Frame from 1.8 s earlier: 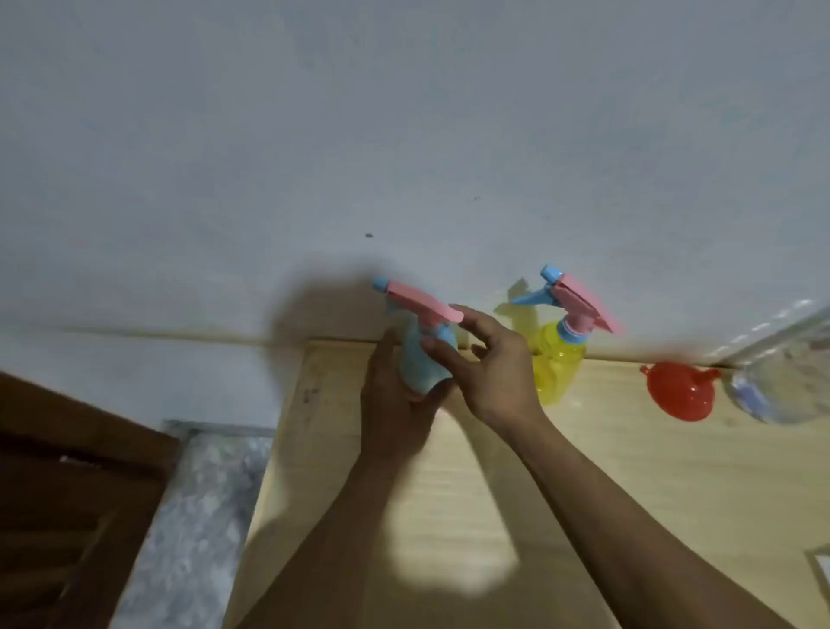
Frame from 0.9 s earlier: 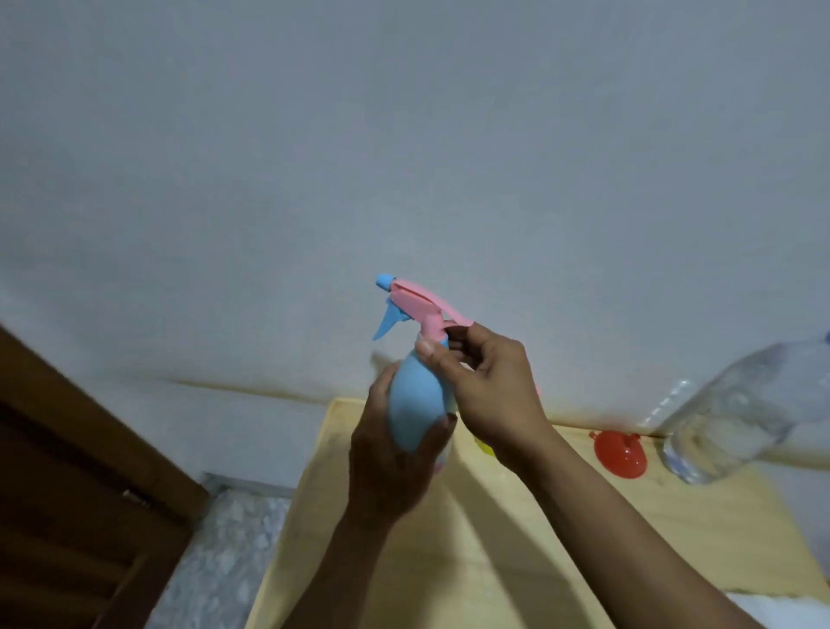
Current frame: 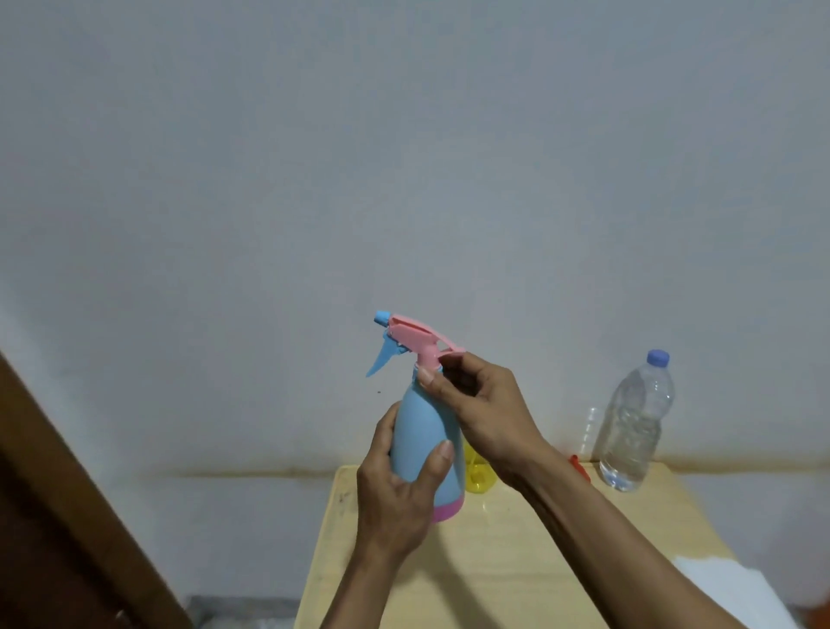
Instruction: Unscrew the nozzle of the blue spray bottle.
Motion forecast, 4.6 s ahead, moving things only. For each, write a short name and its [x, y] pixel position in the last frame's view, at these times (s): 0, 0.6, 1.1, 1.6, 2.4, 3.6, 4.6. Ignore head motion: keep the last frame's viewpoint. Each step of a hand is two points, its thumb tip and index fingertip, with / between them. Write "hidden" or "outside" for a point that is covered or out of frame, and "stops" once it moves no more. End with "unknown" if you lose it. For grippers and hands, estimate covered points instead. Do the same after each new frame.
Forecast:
blue spray bottle body: [427, 445] [439, 420] [421, 421] [412, 412] [409, 404] [417, 531] [466, 573]
pink and blue spray nozzle with tube: [414, 336] [428, 309] [409, 313] [408, 309] [413, 301] [516, 334] [508, 535]
left hand: [447, 443]/[415, 403] [463, 424]/[421, 379] [444, 422]/[405, 378] [430, 412]/[398, 372] [429, 406]/[386, 362] [446, 543]/[404, 500] [489, 588]/[453, 548]
right hand: [419, 369]/[419, 363] [444, 339]/[427, 336] [417, 346]/[418, 336] [414, 338]/[402, 334] [405, 331]/[402, 328] [512, 363]/[511, 361] [505, 560]/[515, 572]

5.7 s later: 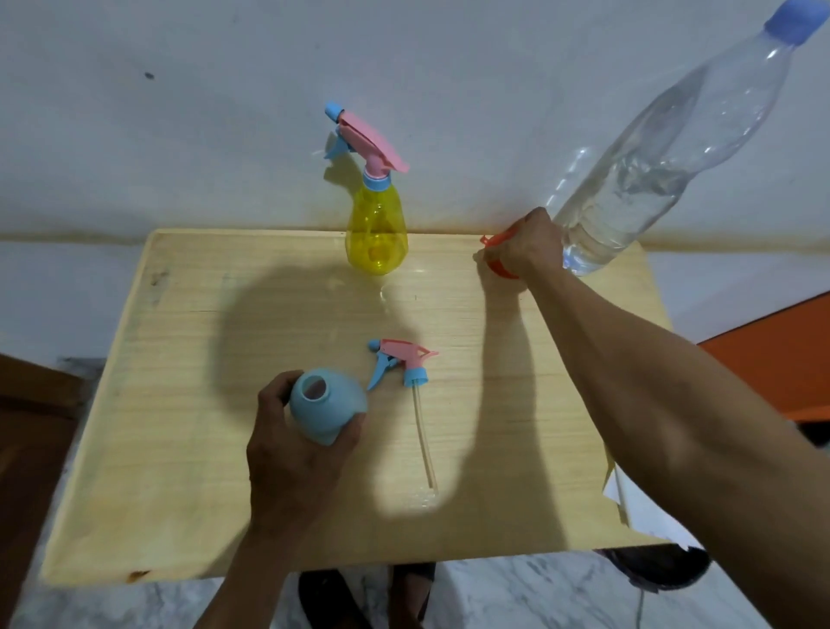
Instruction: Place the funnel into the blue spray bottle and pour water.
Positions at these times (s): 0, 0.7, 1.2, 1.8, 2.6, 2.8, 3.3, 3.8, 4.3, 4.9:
red funnel: [502, 253] [490, 245] [362, 374] [359, 387] [353, 301] [322, 342] [308, 360] [295, 368] [287, 360] [287, 360]
left hand: [364, 427]/[305, 378] [363, 427]/[307, 377] [362, 424]/[309, 378] [362, 426]/[307, 377] [348, 419]/[299, 366] [344, 417]/[302, 368] [347, 418]/[306, 372] [336, 423]/[296, 377] [408, 456]/[377, 435] [697, 215]/[632, 161]
right hand: [472, 255]/[518, 232] [481, 236]/[497, 217] [400, 330]/[389, 325] [366, 409]/[337, 352] [376, 341]/[383, 334] [342, 395]/[349, 378] [341, 407]/[337, 388] [342, 408]/[328, 352] [583, 339]/[587, 310] outside

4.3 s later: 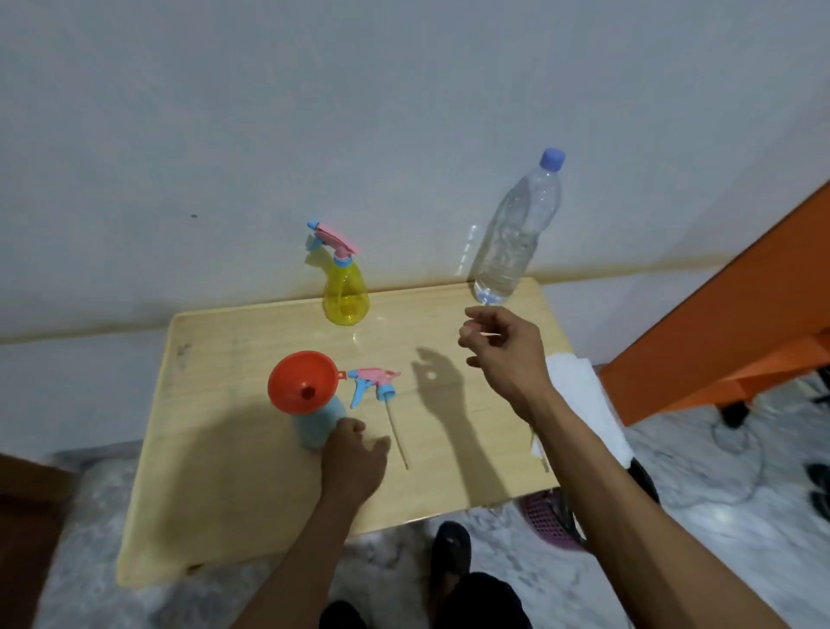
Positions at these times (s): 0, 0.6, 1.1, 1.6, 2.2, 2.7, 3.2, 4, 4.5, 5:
clear plastic water bottle: [516, 233] [516, 233] [519, 224] [506, 262] [471, 409] [463, 411] [465, 407] [463, 407] [461, 402] [460, 385]
blue bottle cap: [552, 158] [552, 158] [546, 160] [539, 198] [512, 354] [512, 358] [511, 353] [509, 354] [510, 346] [541, 356]
left hand: [385, 437]/[362, 429] [533, 259]/[493, 233] [560, 217]/[512, 206] [547, 275]/[498, 247] [508, 431]/[470, 388] [508, 435]/[467, 395] [508, 433]/[466, 394] [502, 433]/[463, 392] [503, 423]/[458, 385] [505, 417]/[458, 378]
right hand: [467, 332]/[467, 316] [572, 173]/[585, 159] [545, 163]/[547, 154] [542, 201]/[542, 190] [498, 365]/[501, 340] [496, 362]/[499, 343] [499, 366]/[503, 322] [496, 366]/[498, 334] [491, 354]/[500, 320] [531, 363]/[537, 346]

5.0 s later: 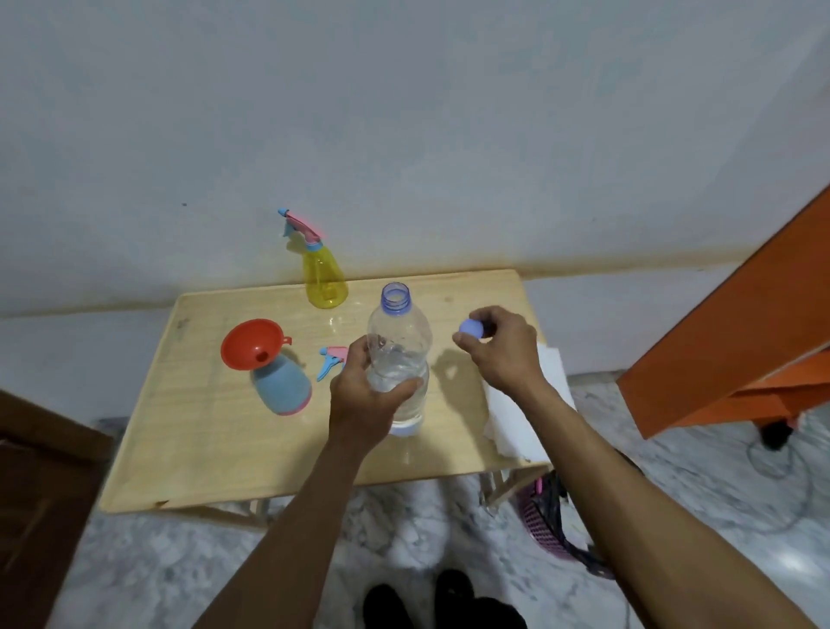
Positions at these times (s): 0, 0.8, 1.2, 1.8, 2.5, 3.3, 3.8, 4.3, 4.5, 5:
clear plastic water bottle: [399, 357] [396, 356] [396, 357] [365, 341] [352, 331] [370, 325] stops
blue bottle cap: [471, 329] [445, 394] hidden hidden [435, 396] stops
left hand: [420, 381]/[384, 345] [416, 386]/[382, 350] [426, 389]/[382, 343] [271, 359]/[212, 313] [269, 371]/[242, 325] stops
right hand: [459, 335]/[472, 322] [444, 401]/[442, 380] [375, 399]/[395, 346] [345, 367]/[360, 307] [354, 353]/[330, 296] [367, 334]/[331, 291] stops

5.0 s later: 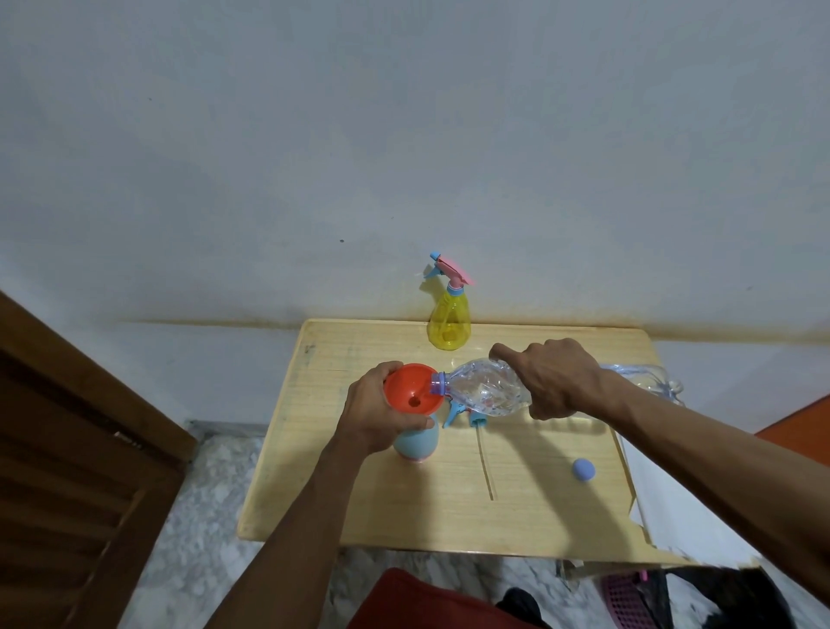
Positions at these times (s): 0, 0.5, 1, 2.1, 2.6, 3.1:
red funnel: [414, 390] [415, 389] [413, 390] [412, 389] [511, 394] [541, 474]
clear plastic water bottle: [541, 388] [519, 406] [572, 386] [603, 389] [606, 386] [606, 381]
left hand: [433, 424]/[404, 369] [433, 424]/[404, 369] [432, 425]/[401, 367] [432, 423]/[399, 373] [538, 430]/[497, 358] [543, 493]/[522, 450]
right hand: [536, 394]/[499, 348] [514, 421]/[495, 360] [543, 392]/[587, 345] [554, 411]/[621, 381] [582, 409]/[626, 387] [587, 412]/[624, 382]

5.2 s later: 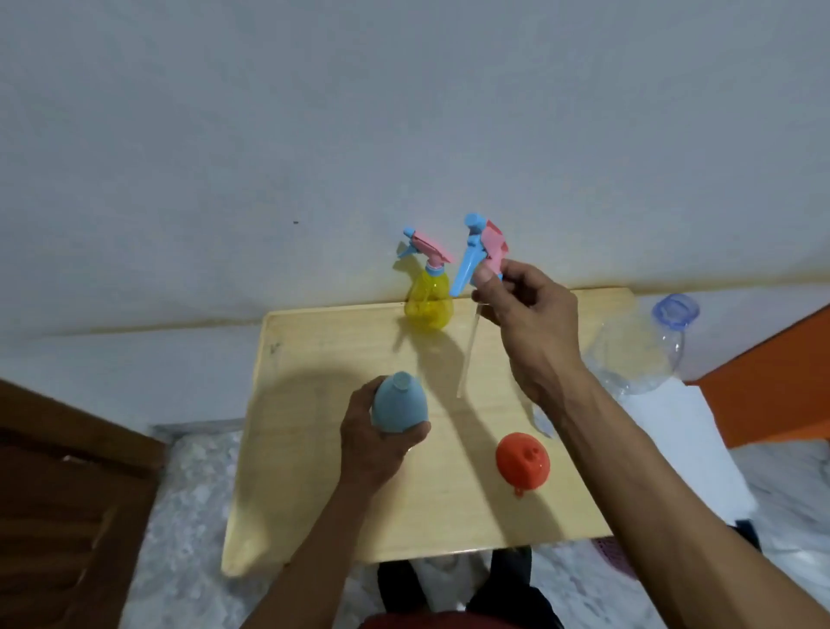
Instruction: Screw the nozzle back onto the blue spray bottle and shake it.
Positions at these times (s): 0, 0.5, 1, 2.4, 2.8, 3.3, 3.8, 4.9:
blue spray bottle body: [399, 403] [407, 347] [419, 352] [431, 316] [433, 311] [438, 319] [447, 332] [489, 588]
pink and blue spray nozzle with tube: [486, 244] [472, 93] [433, 234] [453, 164] [448, 174] [442, 194] [432, 187] [500, 469]
left hand: [431, 428]/[391, 382] [444, 377]/[396, 313] [459, 377]/[400, 303] [481, 336]/[413, 264] [474, 332]/[415, 259] [479, 345]/[424, 269] [492, 365]/[434, 282] outside/[458, 482]
right hand: [479, 271]/[484, 269] [450, 150]/[464, 137] [415, 273]/[423, 259] [433, 232]/[413, 238] [429, 235]/[420, 222] [445, 230]/[417, 231] [444, 239]/[431, 236] [496, 531]/[490, 509]

